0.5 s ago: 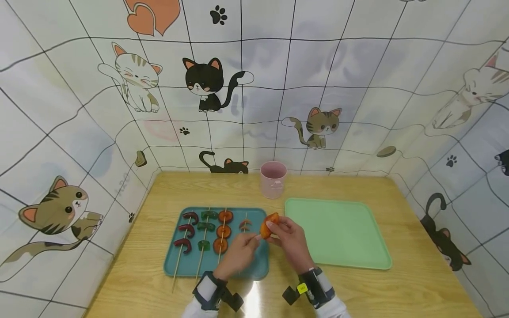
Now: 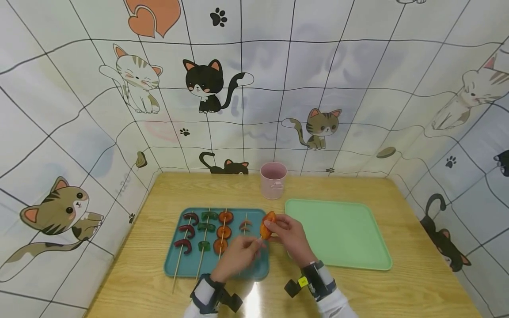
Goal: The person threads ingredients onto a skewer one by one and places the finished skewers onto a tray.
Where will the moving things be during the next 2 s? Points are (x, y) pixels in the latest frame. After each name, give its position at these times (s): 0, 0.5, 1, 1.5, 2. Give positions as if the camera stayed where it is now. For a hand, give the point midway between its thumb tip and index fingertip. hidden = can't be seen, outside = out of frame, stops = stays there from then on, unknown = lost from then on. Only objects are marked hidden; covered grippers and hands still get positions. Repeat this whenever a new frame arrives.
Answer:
orange chicken wing skewer: (267, 226) (262, 224) (256, 229) (258, 232) (259, 233)
right hand: (270, 221) (270, 217) (272, 235) (270, 239) (270, 240)

